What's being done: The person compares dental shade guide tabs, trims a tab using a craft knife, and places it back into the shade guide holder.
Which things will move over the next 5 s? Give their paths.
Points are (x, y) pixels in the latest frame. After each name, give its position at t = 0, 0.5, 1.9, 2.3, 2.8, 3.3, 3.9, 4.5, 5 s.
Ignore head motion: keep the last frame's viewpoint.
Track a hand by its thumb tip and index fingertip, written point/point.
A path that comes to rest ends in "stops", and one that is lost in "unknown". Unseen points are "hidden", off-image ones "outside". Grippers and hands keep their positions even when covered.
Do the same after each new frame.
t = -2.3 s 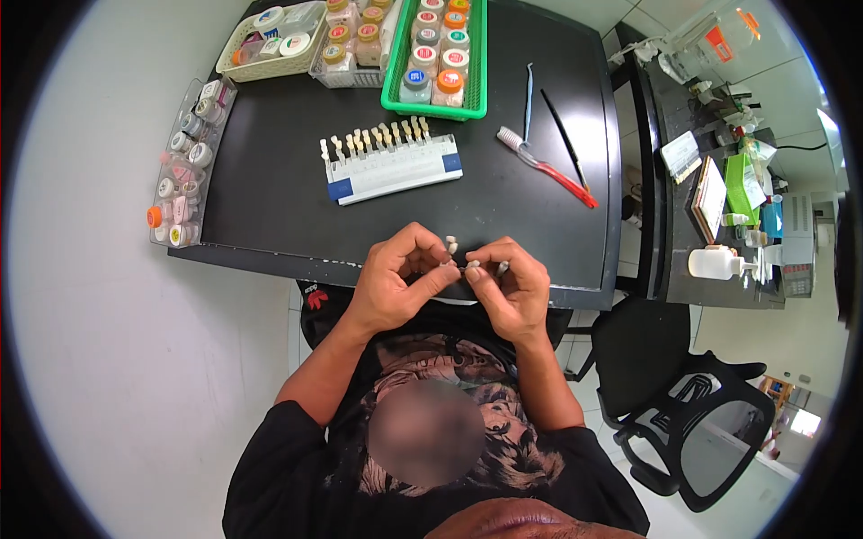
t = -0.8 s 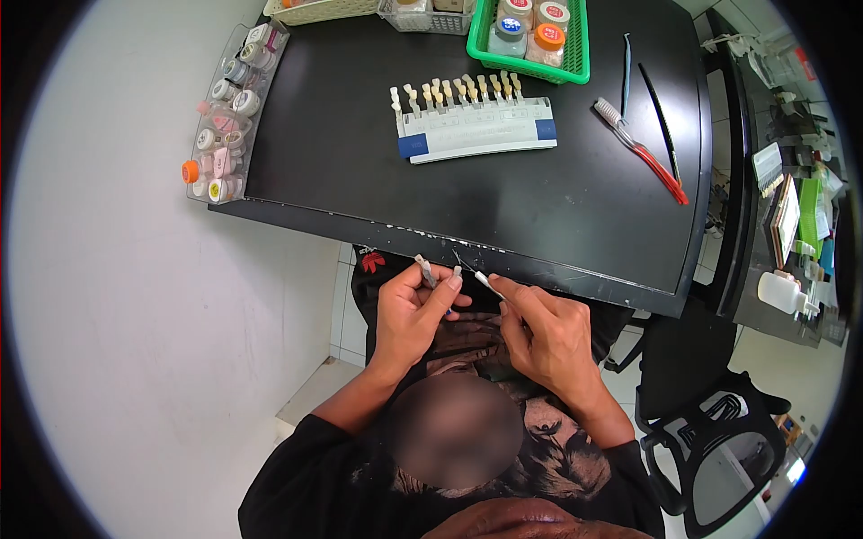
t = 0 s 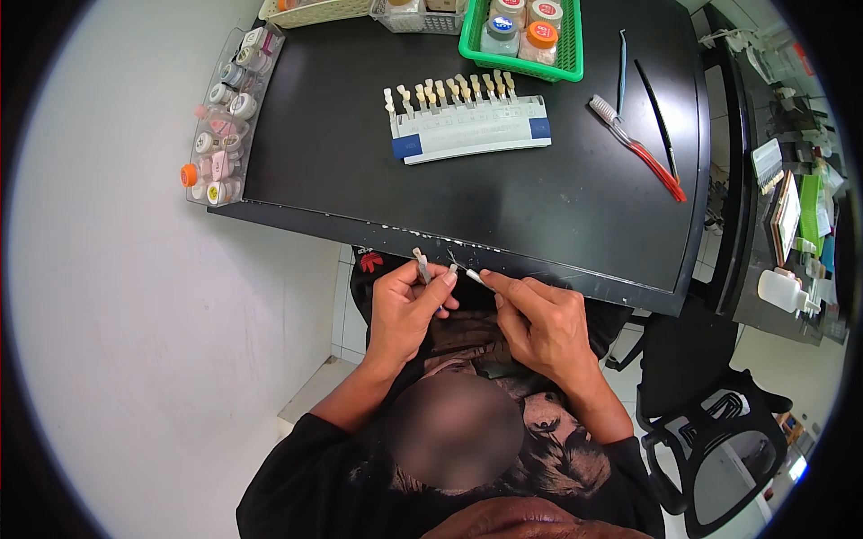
silver craft knife: (483, 282) (483, 282) (481, 283) (479, 282) (487, 279) (485, 283) (481, 282) (484, 282) (502, 278)

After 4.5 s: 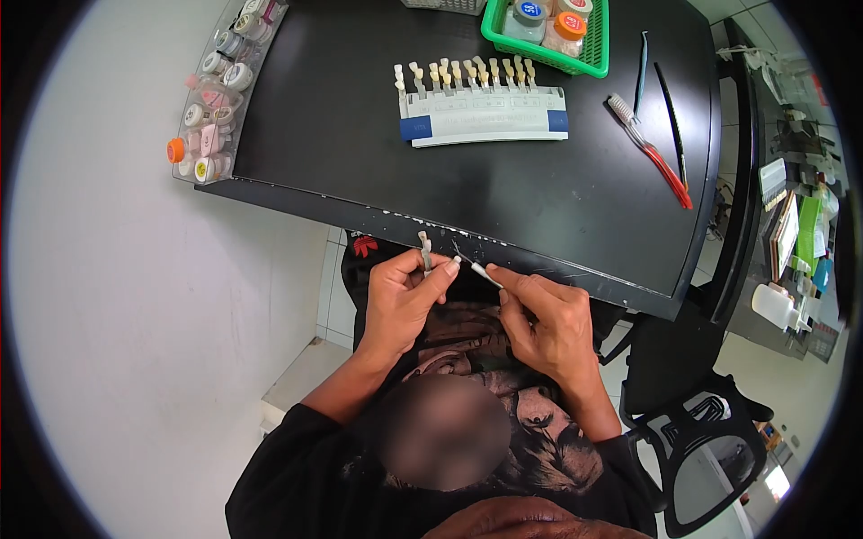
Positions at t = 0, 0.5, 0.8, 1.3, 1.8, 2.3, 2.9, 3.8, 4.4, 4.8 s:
silver craft knife: (489, 278) (509, 274) (541, 269) (560, 270) (631, 287) (572, 320) (569, 343) (675, 87) (650, 95) (648, 96)
bunch of tooth shade tabs: (427, 257) (426, 261) (417, 271) (431, 277) (490, 214) (499, 265) (513, 284) (606, 85) (591, 102) (588, 100)
left hand: (452, 264)/(456, 265) (449, 272)/(453, 268) (440, 281)/(445, 274) (453, 298)/(447, 258) (506, 233)/(506, 216) (509, 294)/(510, 283) (523, 311)/(523, 302) (605, 99)/(595, 84) (588, 109)/(582, 117) (583, 103)/(578, 113)
right hand: (510, 293)/(496, 267) (522, 289)/(515, 267) (551, 285)/(551, 266) (573, 285)/(575, 271) (612, 300)/(617, 288) (517, 296)/(542, 283) (534, 305)/(549, 300) (633, 82)/(615, 72) (610, 100)/(596, 96) (612, 98)/(599, 92)

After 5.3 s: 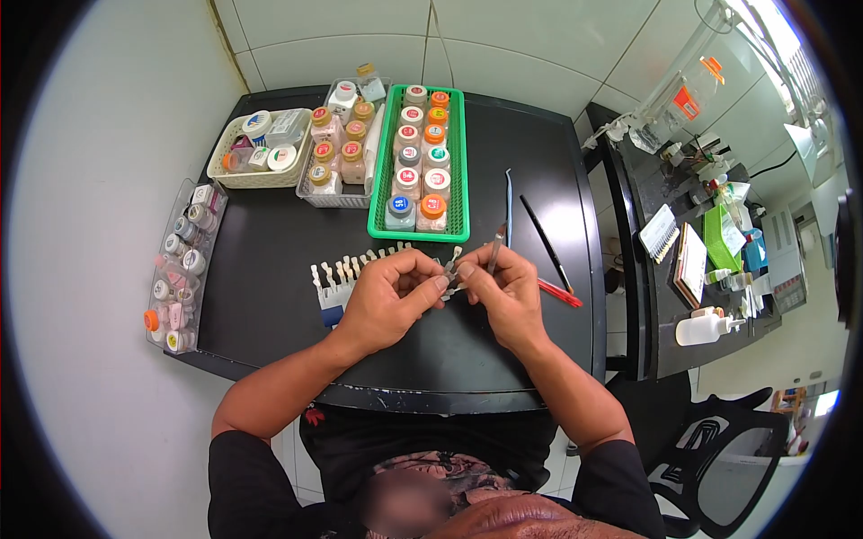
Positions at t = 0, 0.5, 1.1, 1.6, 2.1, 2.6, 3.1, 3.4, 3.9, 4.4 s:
bunch of tooth shade tabs: (450, 272) (451, 272) (453, 274) (451, 276) (452, 277) (450, 273) (452, 263) (456, 272) (462, 284) (461, 286)
left hand: (445, 282)/(444, 281) (445, 281)/(443, 281) (449, 289)/(444, 287) (447, 283)/(448, 287) (449, 287)/(448, 290) (444, 278)/(448, 279) (440, 275)/(443, 266) (448, 287)/(450, 274) (455, 306)/(461, 284) (455, 302)/(458, 274)

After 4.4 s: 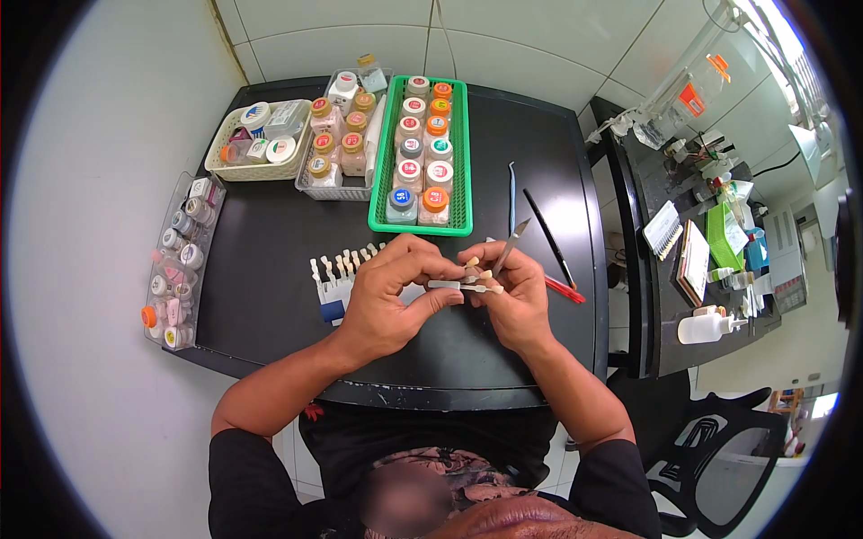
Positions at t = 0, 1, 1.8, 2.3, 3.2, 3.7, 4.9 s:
silver craft knife: (506, 252) (505, 257) (531, 205) (517, 228) (526, 240) stops
bunch of tooth shade tabs: (464, 282) (454, 272) (415, 226) (440, 264) (459, 287) (476, 262) (459, 278)
grey and blue shade guide holder: (341, 294) (341, 294) (341, 294) (341, 294) (341, 294) (385, 289) (399, 318)
left hand: (457, 298)/(461, 269) (447, 282)/(446, 255) (417, 238)/(421, 212) (441, 265)/(451, 251) (430, 328)/(407, 291) (362, 319)/(316, 293) (359, 328)/(329, 305)
right hand: (472, 276)/(461, 254) (464, 279)/(457, 260) (543, 226)/(539, 216) (529, 243)/(528, 233) (458, 286)/(455, 276) (474, 264)/(487, 232) (456, 284)/(460, 254)

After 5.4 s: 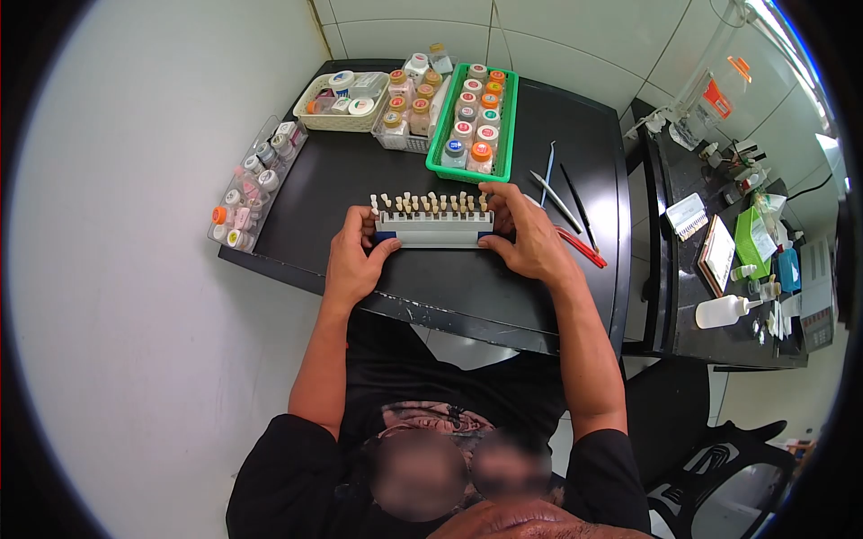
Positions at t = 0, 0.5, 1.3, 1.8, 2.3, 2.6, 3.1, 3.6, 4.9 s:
right hand: (486, 245)/(484, 187) (486, 242)/(487, 185) (442, 304)/(448, 295) (438, 285)/(446, 279) (437, 283)/(446, 277) (438, 282)/(448, 276) (415, 357)/(416, 344) (504, 232)/(512, 213) (498, 240)/(503, 230)

